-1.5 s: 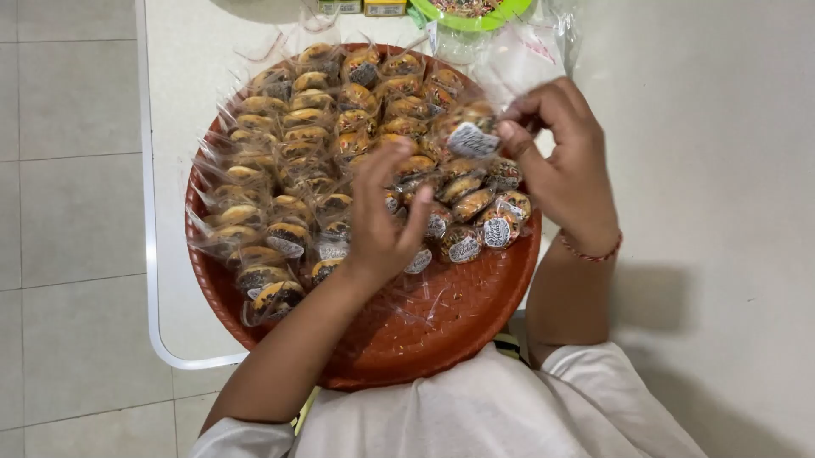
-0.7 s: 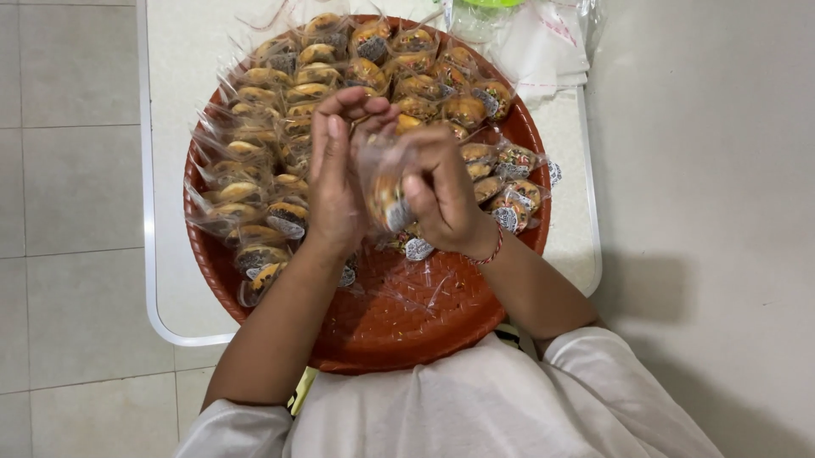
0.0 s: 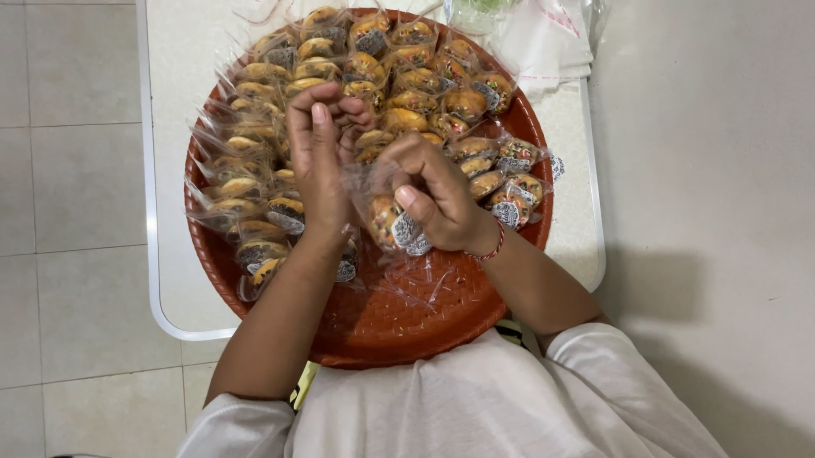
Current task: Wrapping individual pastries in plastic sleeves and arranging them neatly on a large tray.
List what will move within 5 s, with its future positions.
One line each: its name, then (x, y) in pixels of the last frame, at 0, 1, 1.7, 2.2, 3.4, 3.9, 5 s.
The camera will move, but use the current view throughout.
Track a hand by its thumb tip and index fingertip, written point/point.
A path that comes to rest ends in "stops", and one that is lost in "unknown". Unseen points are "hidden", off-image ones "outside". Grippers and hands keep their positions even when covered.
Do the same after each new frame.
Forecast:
wrapped sprinkle pastry with label: (395, 221) (334, 267) (386, 253) (411, 273) (401, 151) (402, 144) (413, 187)
left hand: (321, 107)/(334, 92) (311, 104)/(324, 94) (295, 102)/(314, 90) (294, 105)/(310, 90) (381, 126)/(373, 124) (375, 121)/(365, 119) (411, 149)/(404, 159)
right hand: (400, 188)/(381, 173) (348, 286)/(350, 286) (392, 242)/(387, 238) (401, 244)/(396, 253) (419, 122)/(421, 107) (436, 108)/(439, 114) (420, 124)/(421, 132)

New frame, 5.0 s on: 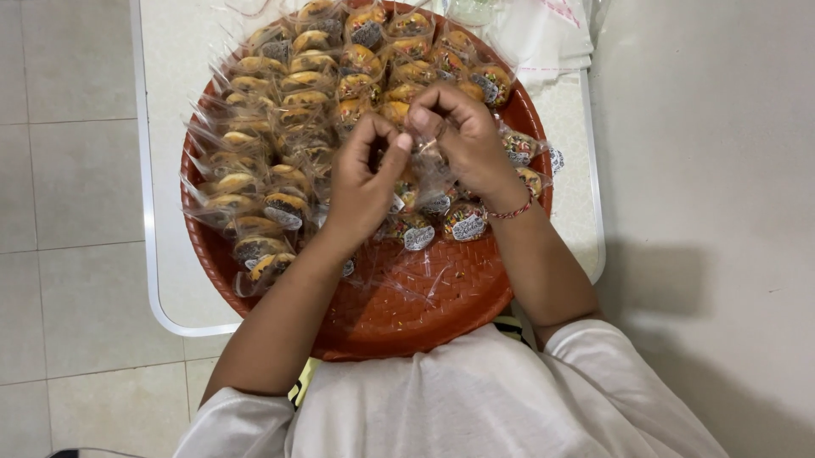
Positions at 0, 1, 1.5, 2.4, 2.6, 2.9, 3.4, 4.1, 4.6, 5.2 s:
wrapped sprinkle pastry with label: (407, 178) (408, 177) (399, 182) (409, 176) (411, 173) (405, 164) (411, 168) (414, 169) (376, 152) (383, 157)
left hand: (405, 139)/(397, 149) (404, 129)/(406, 146) (389, 127)/(392, 141) (407, 140)/(402, 151) (408, 139)/(402, 153) (392, 127)/(389, 140) (407, 134)/(398, 145) (412, 138)/(402, 150) (355, 107)/(355, 126) (364, 116)/(364, 133)
right hand: (413, 113)/(415, 122) (412, 118)/(413, 119) (436, 91)/(434, 101) (415, 137)/(417, 144) (415, 134)/(417, 142) (464, 91)/(466, 106) (407, 134)/(402, 129) (417, 116)/(416, 134) (490, 135)/(494, 145) (415, 224)/(420, 220)

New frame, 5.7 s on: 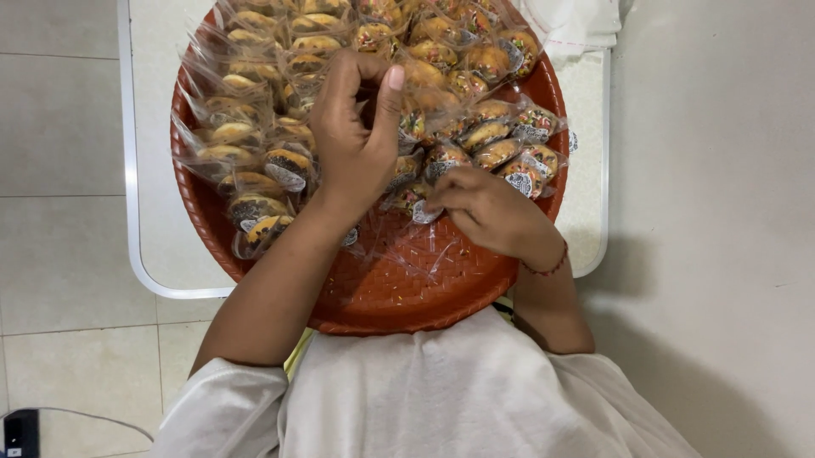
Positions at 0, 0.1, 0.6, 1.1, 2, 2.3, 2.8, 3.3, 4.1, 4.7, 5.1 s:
wrapped sprinkle pastry with label: (410, 122) (411, 123) (412, 124) (410, 122) (409, 124) (420, 142) (438, 156) (403, 123) (375, 110) (387, 115) (391, 120)
left hand: (396, 72)/(391, 96) (396, 73)/(391, 96) (394, 72)/(389, 94) (396, 71)/(391, 93) (389, 69)/(383, 87) (410, 81)/(410, 88) (444, 104)/(444, 107) (388, 65)/(381, 70) (336, 47)/(333, 58) (348, 57)/(347, 66) (351, 58)/(349, 64)
right hand: (451, 207)/(424, 210) (456, 222)/(428, 226) (442, 218)/(434, 212) (425, 216)/(421, 207) (575, 95)/(562, 114) (554, 60)/(555, 80) (498, 61)/(487, 72) (438, 94)/(432, 78) (429, 201)/(417, 204) (398, 197)/(396, 199) (439, 88)/(429, 87)

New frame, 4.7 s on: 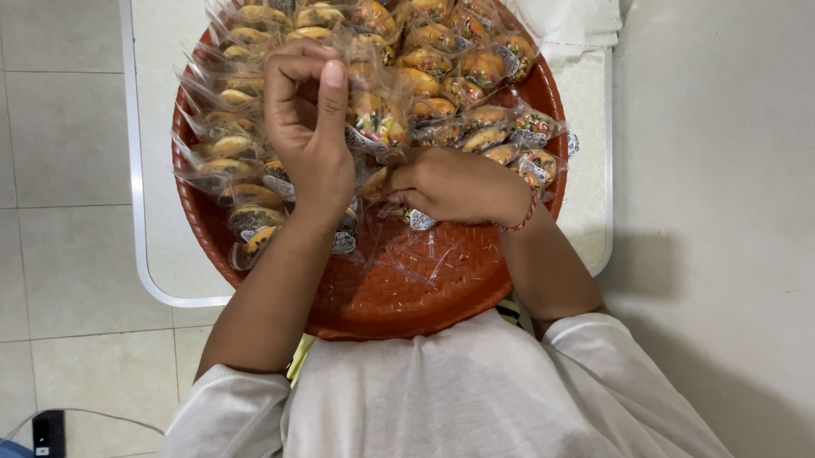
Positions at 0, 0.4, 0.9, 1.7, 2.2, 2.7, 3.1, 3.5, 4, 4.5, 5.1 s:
wrapped sprinkle pastry with label: (376, 123) (382, 127) (404, 110) (408, 103) (408, 108) (413, 107) (416, 111) (422, 93) (416, 79) (420, 89) (432, 93)
left hand: (333, 68)/(334, 76) (338, 69)/(336, 74) (372, 79)/(363, 71) (373, 74)/(368, 73) (375, 80)/(372, 80) (377, 83)/(354, 75) (377, 98)/(398, 89) (434, 122)/(403, 48) (409, 100)/(388, 33) (415, 113)/(395, 71) (420, 118)/(406, 70)
right hand: (395, 201)/(394, 204) (430, 93)/(421, 92) (433, 85)/(440, 85) (446, 73)/(478, 56) (439, 97)/(425, 79) (440, 96)/(432, 77) (456, 86)/(437, 80) (445, 92)/(446, 48) (417, 106)/(446, 32) (419, 112)/(438, 57) (437, 112)/(463, 76)

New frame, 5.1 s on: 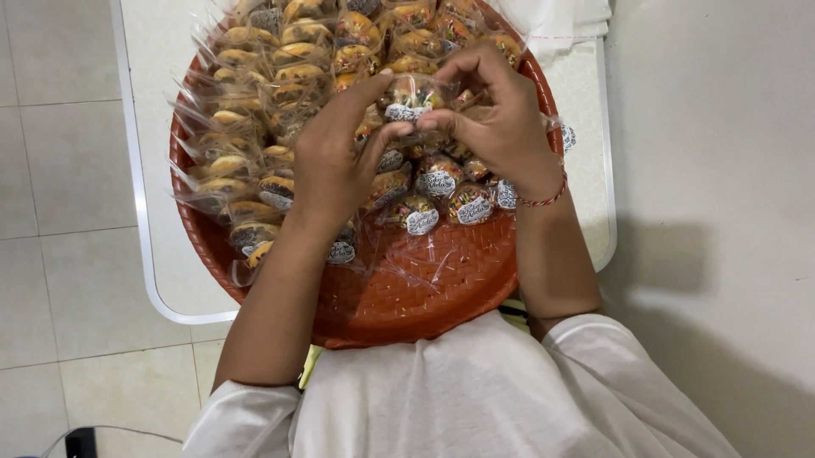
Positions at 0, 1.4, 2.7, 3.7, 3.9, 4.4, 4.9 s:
wrapped sprinkle pastry with label: (413, 99) (515, 92) hidden hidden (503, 78) stops
wrapped sprinkle pastry with label: (503, 48) (503, 48) (436, 108) (402, 135) (428, 163) stops
left hand: (404, 125)/(384, 79) (390, 111)/(349, 57) (375, 104)/(381, 75) (382, 97)/(372, 96) (420, 127)/(416, 124) (418, 125)/(407, 111) (433, 138)/(423, 131)
right hand: (418, 118)/(441, 80) (519, 70)/(528, 74) (484, 70)/(480, 86) (467, 90)/(448, 87) (481, 59)/(456, 80) (417, 132)/(421, 120) (439, 113)/(436, 132)

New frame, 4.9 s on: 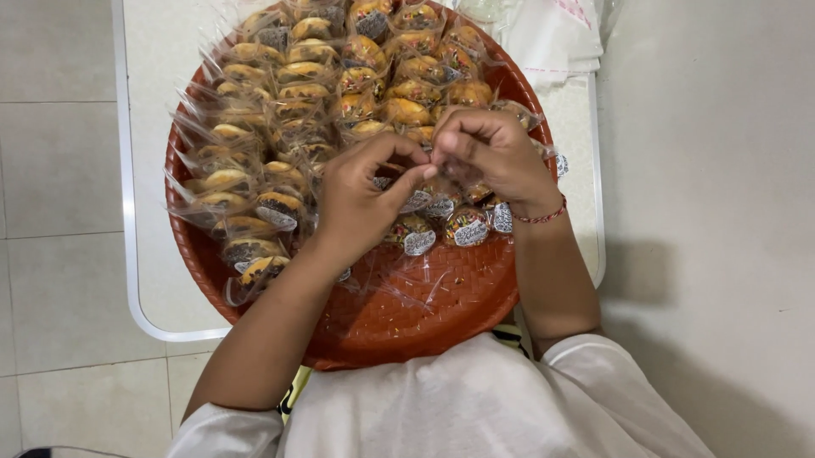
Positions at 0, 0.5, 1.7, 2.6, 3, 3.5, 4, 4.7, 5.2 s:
wrapped sprinkle pastry with label: (423, 192) (421, 196) (424, 189) (357, 135) (377, 146) (379, 149) (381, 153) (409, 156) (424, 153)
left hand: (434, 165)/(425, 158) (421, 166)/(421, 159) (422, 154)/(425, 155) (311, 116)/(305, 110) (337, 123)/(331, 116) (344, 125)/(339, 118) (345, 127)/(339, 121) (383, 130)/(365, 105) (388, 135)/(388, 132)
right hand: (441, 141)/(437, 158) (426, 167)/(427, 163) (431, 155)/(431, 156) (559, 68)/(555, 73) (412, 231)/(408, 227) (397, 246)/(392, 240) (419, 183)/(445, 195) (445, 125)/(442, 129) (466, 115)/(453, 118)

